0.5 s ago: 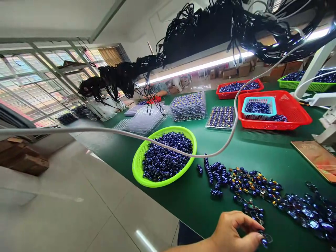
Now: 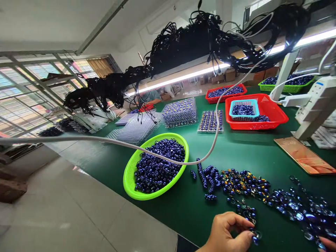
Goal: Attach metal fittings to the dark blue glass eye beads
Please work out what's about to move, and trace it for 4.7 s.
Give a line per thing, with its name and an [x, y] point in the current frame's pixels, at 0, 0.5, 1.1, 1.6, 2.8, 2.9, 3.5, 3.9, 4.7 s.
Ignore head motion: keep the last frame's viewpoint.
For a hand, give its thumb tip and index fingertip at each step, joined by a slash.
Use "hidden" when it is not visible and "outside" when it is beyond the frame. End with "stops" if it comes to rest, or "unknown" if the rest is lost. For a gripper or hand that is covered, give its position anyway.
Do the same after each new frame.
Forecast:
dark blue bead assembly with ring: [256, 237] [255, 228] [253, 227] [250, 224] [256, 232] [259, 234] [263, 243] [264, 242] [264, 249]
dark blue round cap: hidden [307, 238] [268, 235] [263, 230] [258, 229] hidden hidden hidden hidden
left hand: [254, 239]/[253, 228] [259, 229]/[256, 224] [256, 226]/[255, 221] [253, 223]/[252, 220] [256, 230]/[256, 222] [255, 231]/[259, 224] [256, 239]/[263, 232] [256, 237]/[264, 232] [262, 241]/[262, 242]

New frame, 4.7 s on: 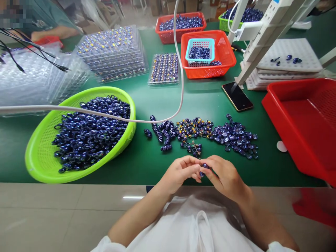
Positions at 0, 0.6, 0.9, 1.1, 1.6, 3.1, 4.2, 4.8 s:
dark blue bead assembly with ring: [203, 170] [202, 174] [199, 174] [189, 172] hidden hidden hidden hidden
dark blue bead with metal fitting: hidden hidden hidden hidden [197, 157] [202, 166] [196, 169] [188, 165]
left hand: [202, 167]/[203, 166] [210, 182]/[211, 170] [205, 182]/[206, 170] [196, 186]/[195, 162] [105, 130]/[82, 117] [201, 165]/[197, 163] [197, 169]/[190, 163] [193, 175]/[186, 162]
right hand: [205, 170]/[199, 164] [203, 179]/[200, 178] [200, 178]/[197, 177] [190, 178]/[182, 170] [200, 160]/[199, 157] [203, 174]/[201, 157] [197, 173]/[193, 171] [195, 173]/[189, 173]

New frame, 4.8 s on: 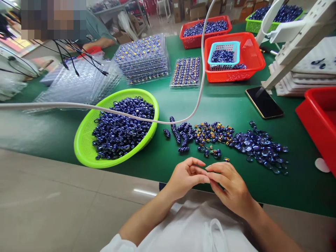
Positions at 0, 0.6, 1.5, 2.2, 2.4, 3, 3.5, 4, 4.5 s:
dark blue bead with metal fitting: [206, 170] [212, 177] [217, 178] [221, 171] [220, 171] [217, 172] [215, 171] [212, 174] [219, 168]
dark blue ring piece: hidden [179, 150] [213, 165] [217, 172] [216, 171] [215, 172] [212, 168] [212, 170] [217, 166]
left hand: [212, 181]/[203, 167] [180, 153]/[182, 147] [217, 171]/[216, 164] [221, 178]/[219, 171] [220, 178]/[218, 171] [219, 178]/[222, 171] [215, 168]/[214, 163] [214, 169]/[214, 166] [220, 170]/[220, 163]
right hand: [212, 179]/[207, 179] [217, 179]/[214, 179] [221, 180]/[220, 180] [226, 169]/[225, 173] [223, 172]/[224, 176] [220, 171]/[222, 174] [221, 168]/[219, 169] [219, 178]/[219, 175] [222, 169]/[222, 170]

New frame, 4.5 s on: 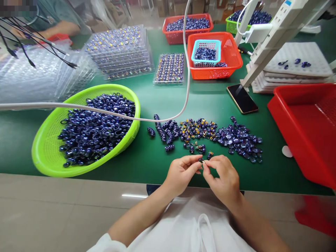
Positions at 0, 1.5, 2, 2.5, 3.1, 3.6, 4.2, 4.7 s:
dark blue bead with metal fitting: [203, 163] [201, 168] [204, 172] [202, 171] [202, 170] [203, 171] [191, 153] [195, 156]
dark blue ring piece: [201, 161] [201, 166] [204, 168] [202, 166] [202, 165] [204, 167] [194, 152] [198, 154]
left hand: [203, 164]/[204, 158] [202, 164]/[202, 163] [202, 165]/[202, 161] [202, 167]/[203, 164] [200, 169]/[203, 164] [199, 169]/[205, 167] [195, 154]/[197, 150] [199, 156]/[197, 155]
right hand: [206, 164]/[206, 165] [209, 175]/[197, 175] [211, 171]/[205, 167] [208, 170]/[202, 166] [207, 167]/[203, 165] [204, 167]/[202, 168] [229, 153]/[228, 151] [220, 162]/[216, 162]

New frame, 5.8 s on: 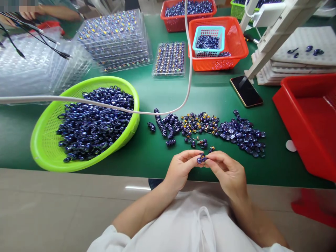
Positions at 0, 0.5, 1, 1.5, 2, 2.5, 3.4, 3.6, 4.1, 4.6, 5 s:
dark blue bead with metal fitting: [201, 159] [206, 161] [205, 165] [205, 166] [204, 164] [204, 160] [206, 168] [206, 171] [202, 169] [129, 131] hidden
left hand: [203, 157]/[202, 153] [202, 160]/[207, 155] [202, 164]/[209, 158] [202, 165]/[209, 159] [200, 163]/[207, 159] [207, 167]/[206, 155] [211, 180]/[212, 156] [214, 180]/[216, 165] [211, 179]/[210, 165] [137, 132]/[132, 122] [144, 132]/[138, 117]
right hand: [209, 162]/[207, 160] [209, 159]/[207, 157] [206, 162]/[204, 155] [206, 162]/[203, 155] [203, 161]/[200, 157] [209, 160]/[205, 156] [206, 171]/[201, 169] [206, 175]/[203, 176] [204, 174]/[200, 173] [201, 167]/[195, 151] [222, 150]/[218, 145]

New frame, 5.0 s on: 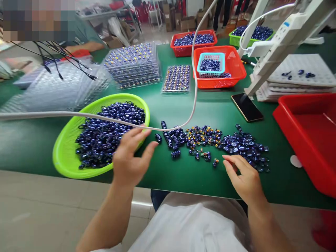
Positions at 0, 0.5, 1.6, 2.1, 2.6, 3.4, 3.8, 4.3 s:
dark blue bead with gold fitting: [216, 162] [213, 167] [206, 171] [206, 173] [209, 175] [207, 177] [208, 178] [204, 180]
dark blue ring piece: hidden hidden hidden hidden hidden [178, 159] [180, 158] [199, 165]
left hand: [154, 143]/[150, 130] [206, 172]/[209, 164] [206, 172]/[207, 169] [204, 177]/[207, 174] [176, 158]/[173, 151] [179, 160]/[182, 158] [181, 162]/[182, 158] [203, 170]/[199, 160]
right hand: [225, 163]/[222, 158] [216, 171]/[213, 164] [209, 175]/[208, 173] [211, 174]/[207, 171] [213, 175]/[213, 178] [212, 177]/[211, 180] [212, 177]/[212, 181] [208, 181]/[204, 182]

